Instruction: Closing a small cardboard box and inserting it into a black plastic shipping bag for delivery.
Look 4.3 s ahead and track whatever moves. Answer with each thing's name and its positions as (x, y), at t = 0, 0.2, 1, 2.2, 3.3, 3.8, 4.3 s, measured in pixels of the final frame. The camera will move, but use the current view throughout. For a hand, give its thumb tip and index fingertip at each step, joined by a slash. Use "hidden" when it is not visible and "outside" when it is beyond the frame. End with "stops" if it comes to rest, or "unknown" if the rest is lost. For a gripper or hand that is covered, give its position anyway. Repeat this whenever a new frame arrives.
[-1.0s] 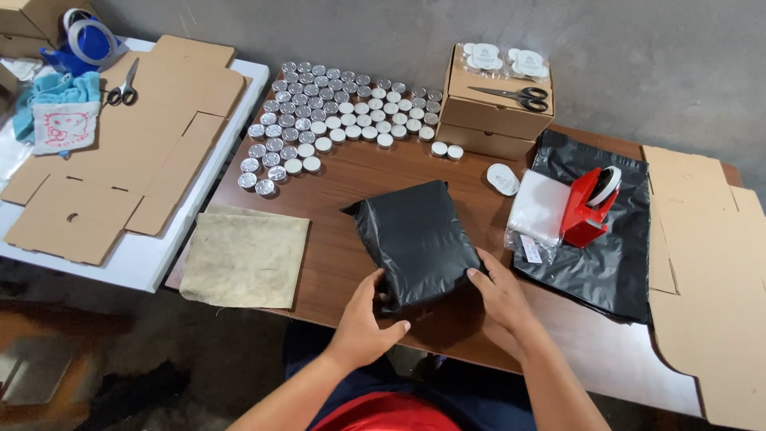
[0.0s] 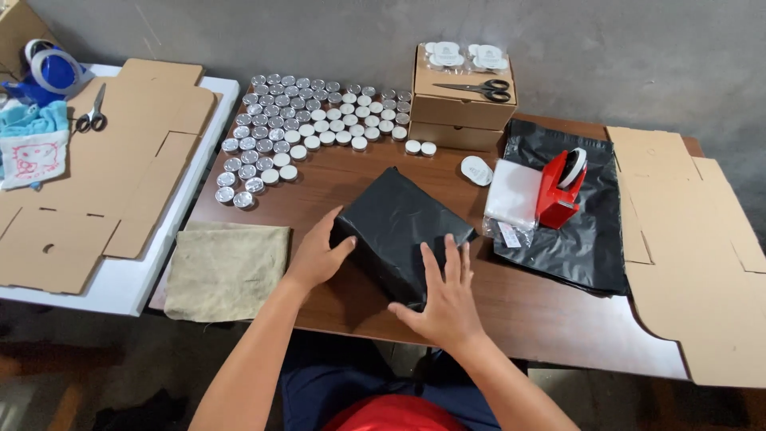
box wrapped in black plastic shipping bag: (402, 236) (398, 228) (385, 213) (386, 199) (383, 192) stops
left hand: (359, 241)/(343, 204) (361, 264)/(345, 225) (357, 258)/(332, 224) (331, 240)/(322, 232) (359, 248)/(352, 237) (334, 239)/(326, 231) (355, 275)/(353, 274)
right hand: (391, 302)/(424, 239) (416, 280)/(427, 227) (421, 262)/(420, 209) (444, 244)/(449, 219) (441, 246)/(434, 238) (426, 237)/(434, 206) (450, 235)/(460, 226)

